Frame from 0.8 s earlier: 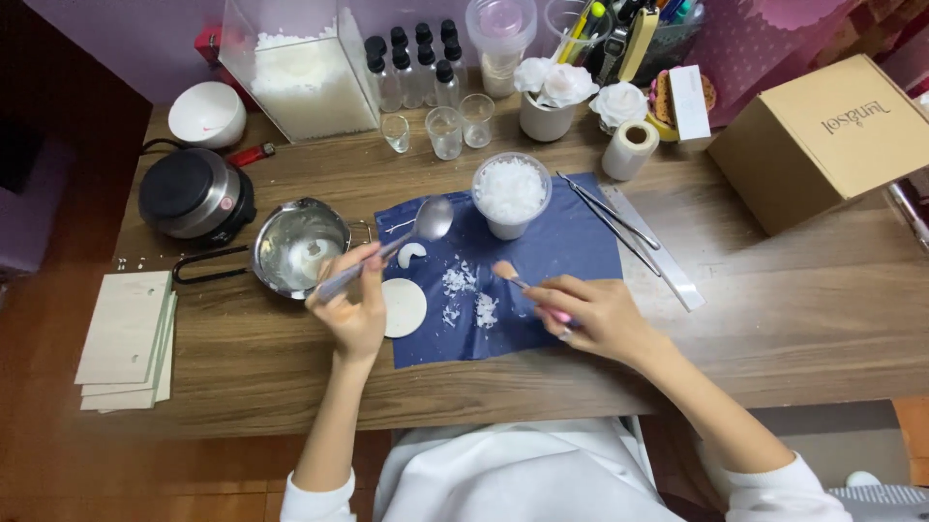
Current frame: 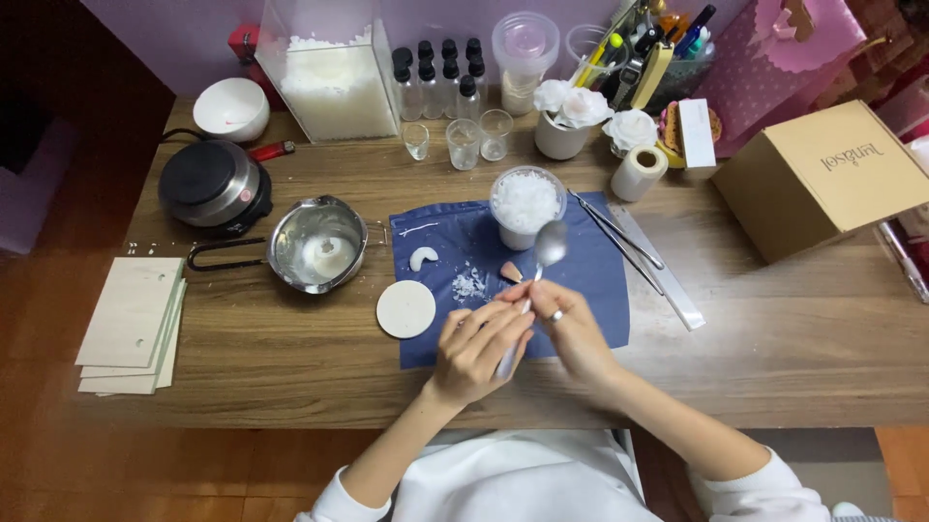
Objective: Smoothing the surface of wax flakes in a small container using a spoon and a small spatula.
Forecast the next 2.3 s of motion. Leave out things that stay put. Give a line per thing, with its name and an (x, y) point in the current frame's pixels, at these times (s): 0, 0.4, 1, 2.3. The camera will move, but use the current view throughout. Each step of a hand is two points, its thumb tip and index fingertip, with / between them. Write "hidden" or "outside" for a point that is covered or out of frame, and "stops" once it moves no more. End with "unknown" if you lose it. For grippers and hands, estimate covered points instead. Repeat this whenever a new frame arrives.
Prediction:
metal spoon: (528, 300) (585, 194) (580, 191) (579, 205)
left hand: (524, 326)/(537, 317) (506, 240)/(499, 234) (525, 237)/(486, 182) (528, 242)/(482, 182)
right hand: (534, 280)/(508, 293) (575, 189)/(560, 187) (576, 190)/(582, 191) (581, 208)/(586, 209)

